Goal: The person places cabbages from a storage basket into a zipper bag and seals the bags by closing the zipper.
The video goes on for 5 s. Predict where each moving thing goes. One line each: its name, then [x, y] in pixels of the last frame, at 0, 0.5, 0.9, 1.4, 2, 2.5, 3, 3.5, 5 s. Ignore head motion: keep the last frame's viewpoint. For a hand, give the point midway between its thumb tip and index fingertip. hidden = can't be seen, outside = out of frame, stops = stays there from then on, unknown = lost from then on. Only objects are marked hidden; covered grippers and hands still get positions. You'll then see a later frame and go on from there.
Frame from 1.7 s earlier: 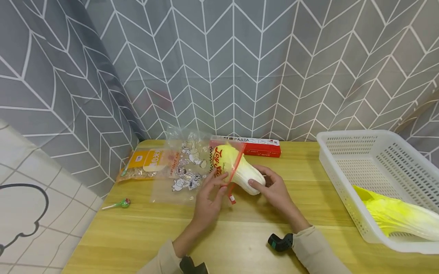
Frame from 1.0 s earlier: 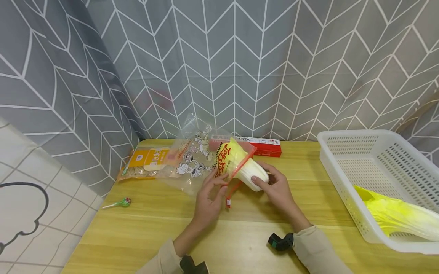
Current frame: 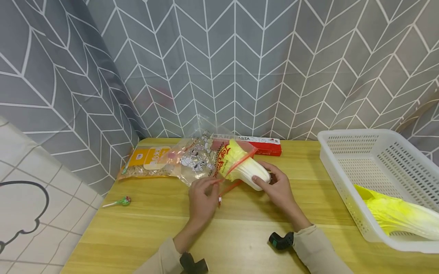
yellow and white napa cabbage: [244, 165] [237, 171] [236, 162] [227, 168] [219, 162] [215, 157] [209, 166] [207, 170] [206, 169]
right hand: [254, 170] [247, 176] [249, 170] [239, 180] [230, 175] [230, 170] [222, 179] [225, 180] [295, 159]

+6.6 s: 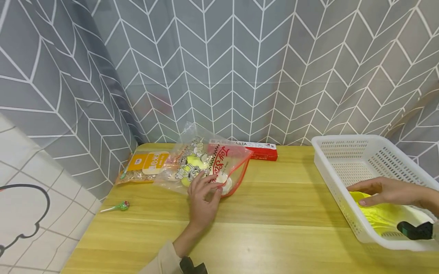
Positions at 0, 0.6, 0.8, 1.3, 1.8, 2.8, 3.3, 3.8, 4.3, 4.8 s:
yellow and white napa cabbage: [386, 214] [383, 204] [372, 190] [363, 183] [365, 184] [361, 176] [363, 174] [366, 171] [370, 157] [359, 141]
right hand: [353, 196] [353, 183] [353, 167] [342, 159] [350, 162] [365, 170] unknown

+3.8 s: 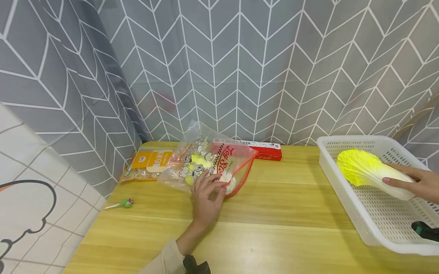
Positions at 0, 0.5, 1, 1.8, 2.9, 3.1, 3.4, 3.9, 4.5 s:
yellow and white napa cabbage: [373, 173] [379, 159] [368, 142] [306, 140] [271, 153] [273, 155] [275, 162] [268, 185] [263, 176]
right hand: [391, 170] [400, 158] [388, 143] [324, 143] [287, 157] [289, 158] [292, 163] [284, 180] [279, 174]

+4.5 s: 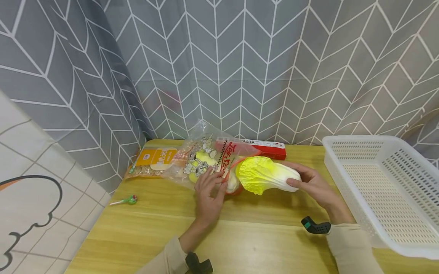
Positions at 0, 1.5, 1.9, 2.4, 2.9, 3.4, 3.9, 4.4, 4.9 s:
yellow and white napa cabbage: [266, 175] [255, 171] [254, 165] [247, 168] [245, 166] [242, 162] [240, 161] [239, 160] [245, 157]
left hand: [225, 182] [224, 182] [226, 183] [224, 182] [223, 182] [228, 186] [229, 187] stops
right hand: [283, 173] [271, 168] [272, 163] [261, 170] [261, 171] [259, 166] [256, 168] [258, 167] [264, 160]

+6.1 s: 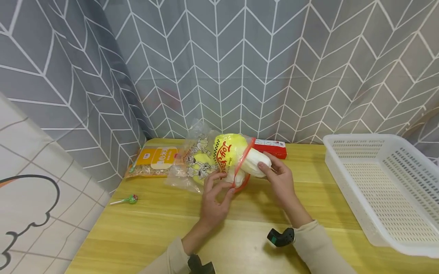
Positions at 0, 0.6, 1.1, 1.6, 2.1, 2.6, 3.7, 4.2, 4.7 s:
yellow and white napa cabbage: [241, 155] [240, 154] [241, 154] [239, 154] [236, 154] [236, 154] [225, 150] [224, 150] [229, 152]
right hand: [259, 160] [254, 165] [257, 162] [254, 166] [250, 166] [252, 161] [244, 157] [243, 157] [248, 157]

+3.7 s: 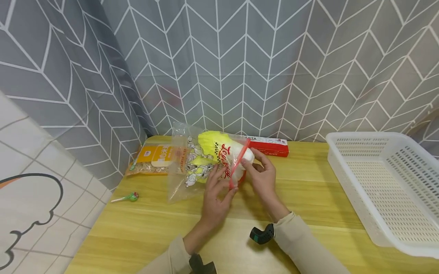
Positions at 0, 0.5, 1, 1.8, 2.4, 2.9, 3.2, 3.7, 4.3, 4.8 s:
yellow and white napa cabbage: [217, 168] [217, 168] [217, 168] [217, 168] [217, 168] [217, 168] [217, 168] [217, 168] [228, 169] [241, 174]
yellow and white napa cabbage: [226, 148] [225, 149] [230, 151] [229, 150] [235, 147] [237, 148] [238, 148] [238, 148] [237, 150] [243, 151]
clear printed zipper bag with red zipper: [207, 161] [208, 162] [209, 161] [211, 163] [217, 160] [216, 160] [216, 160] [216, 160] [216, 161] [226, 164]
left hand: [235, 188] [234, 190] [236, 189] [238, 190] [239, 187] [235, 186] [228, 182] [214, 173] [205, 162] [219, 170]
right hand: [246, 156] [244, 156] [249, 155] [248, 155] [256, 149] [260, 160] [263, 169] [258, 179] [259, 180] [271, 177]

